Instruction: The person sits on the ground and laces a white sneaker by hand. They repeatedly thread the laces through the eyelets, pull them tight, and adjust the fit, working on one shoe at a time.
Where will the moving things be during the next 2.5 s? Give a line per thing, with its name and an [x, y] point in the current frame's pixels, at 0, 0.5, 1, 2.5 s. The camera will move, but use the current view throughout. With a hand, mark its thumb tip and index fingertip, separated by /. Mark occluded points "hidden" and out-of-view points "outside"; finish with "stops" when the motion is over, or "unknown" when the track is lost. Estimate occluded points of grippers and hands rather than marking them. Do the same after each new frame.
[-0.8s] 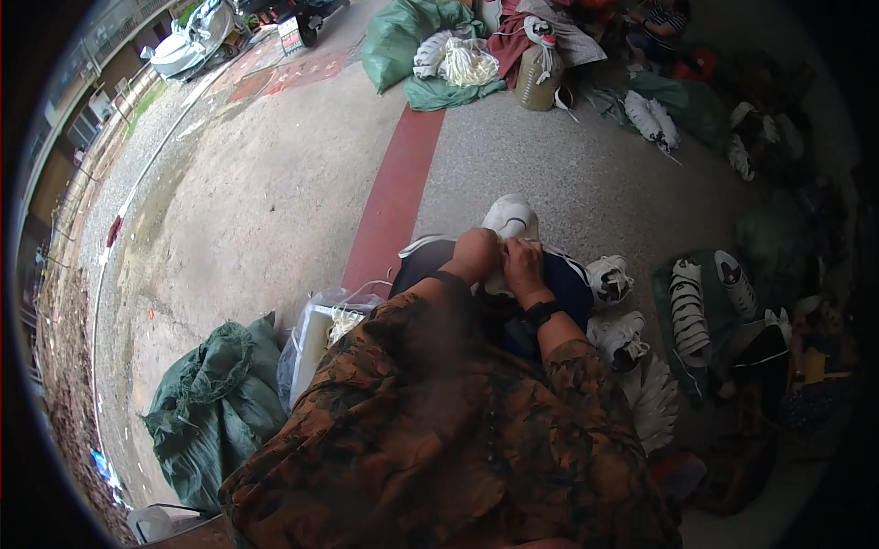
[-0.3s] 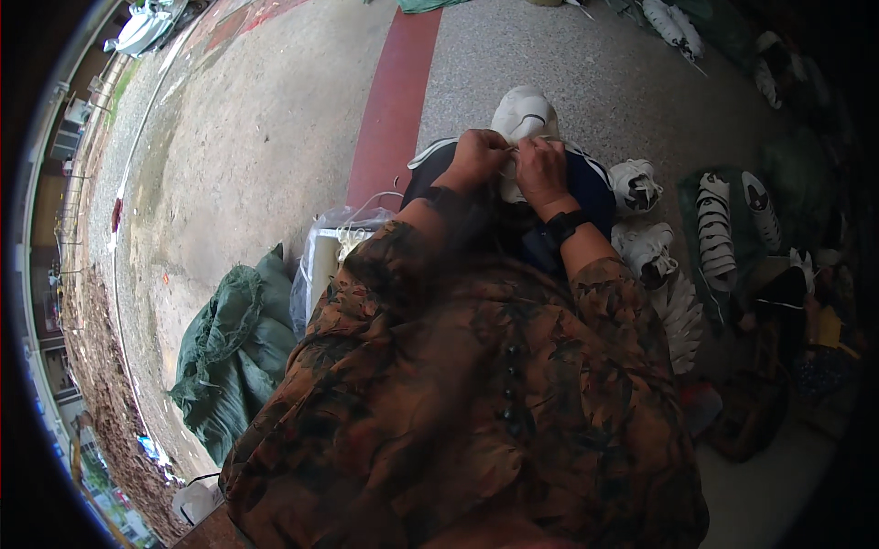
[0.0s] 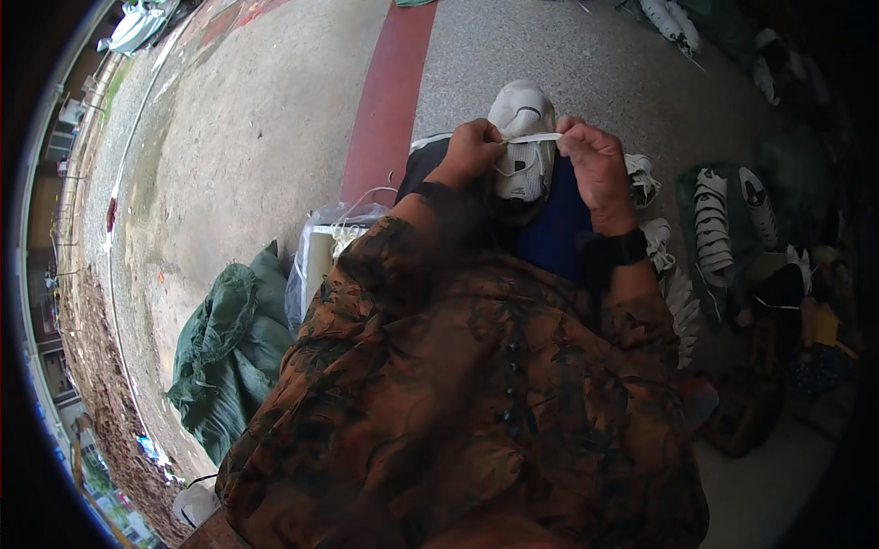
white shoelace: [527, 139] [552, 147] [537, 142] [672, 186]
left hand: [503, 145]/[498, 143] [501, 174]/[507, 167] [528, 142]/[528, 138] [509, 155]/[507, 143]
right hand: [565, 140]/[560, 145] [614, 140]/[606, 137] [542, 133]/[533, 133] [841, 362]/[838, 345]

